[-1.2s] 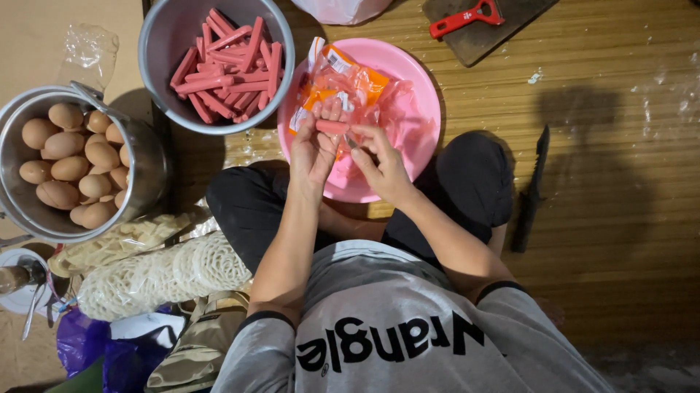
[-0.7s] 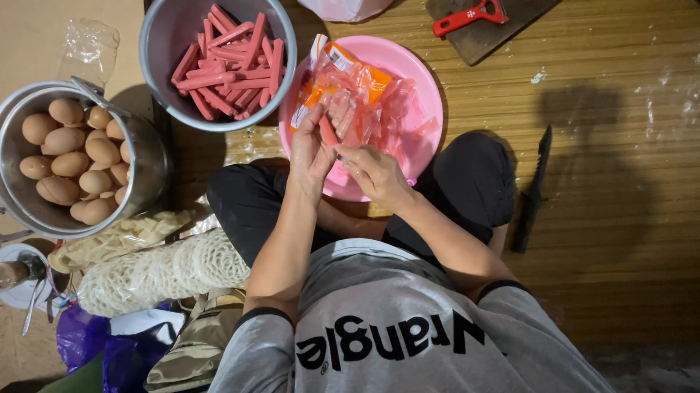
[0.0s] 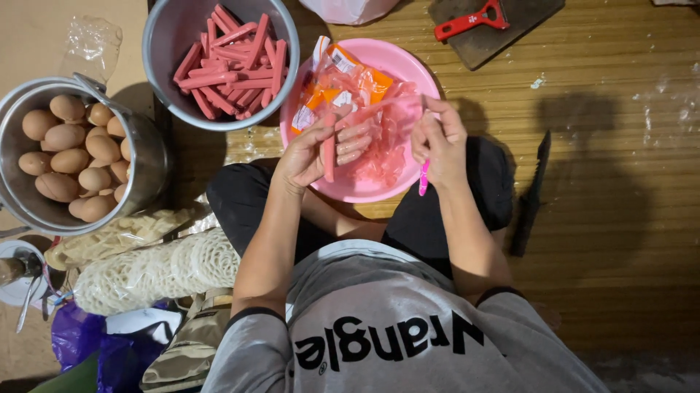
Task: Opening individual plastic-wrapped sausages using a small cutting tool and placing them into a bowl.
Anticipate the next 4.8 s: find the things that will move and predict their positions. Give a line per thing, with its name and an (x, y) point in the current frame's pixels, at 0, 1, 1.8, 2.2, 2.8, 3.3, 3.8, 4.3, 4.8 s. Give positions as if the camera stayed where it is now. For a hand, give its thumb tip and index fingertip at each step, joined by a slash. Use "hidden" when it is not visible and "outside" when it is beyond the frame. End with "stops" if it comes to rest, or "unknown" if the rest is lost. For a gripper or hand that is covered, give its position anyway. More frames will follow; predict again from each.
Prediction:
pink sausage: (329, 150) hidden (187, 46) stops
small pink-handled knife: (424, 172) (395, 178) (491, 11) (514, 69) stops
orange packaging with empty wrappers: (348, 92) (348, 92) (337, 77) (337, 65) (343, 101) (343, 95) (336, 94) (341, 88) (335, 46)
clear pinkish sausage wrapper: (377, 108) (365, 142) hidden hidden hidden hidden hidden hidden hidden
left hand: (337, 126)/(346, 112) (234, 57)/(215, 22) (356, 144)/(376, 123) (316, 117)/(334, 80) (333, 125)/(313, 108) (336, 145)/(327, 112) (361, 166)/(335, 106) (333, 125)/(332, 120) (333, 90)/(319, 99)
right hand: (429, 117)/(427, 101) (366, 159)/(366, 156) outside (431, 10)/(429, 13) (366, 172)/(369, 157) (342, 117)/(345, 97) (346, 128)/(333, 104) (390, 116)/(393, 95) (307, 174)/(334, 175)

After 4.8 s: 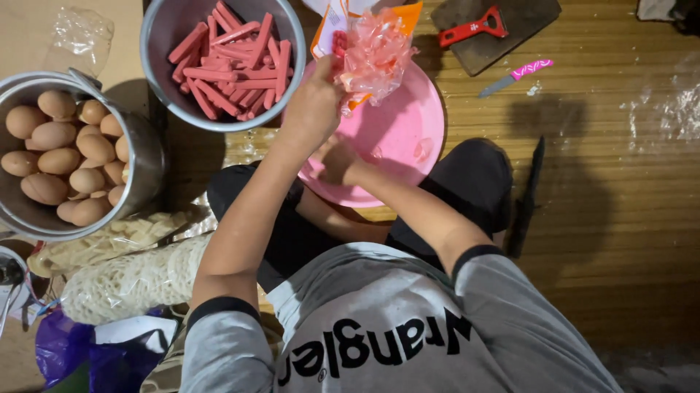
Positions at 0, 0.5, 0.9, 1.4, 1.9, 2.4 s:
orange packaging with empty wrappers: (366, 49) (365, 85) (352, 119) stops
left hand: (352, 93)/(337, 101) (345, 119)/(332, 129) (339, 154)/(342, 139) (334, 158)/(340, 135) (338, 157)/(347, 141) (341, 161)/(345, 149)
right hand: (315, 176)/(341, 177) (390, 155)/(395, 133) (374, 187)/(370, 186) (347, 123)/(350, 114) (355, 137)/(335, 109) (359, 140)/(355, 135)

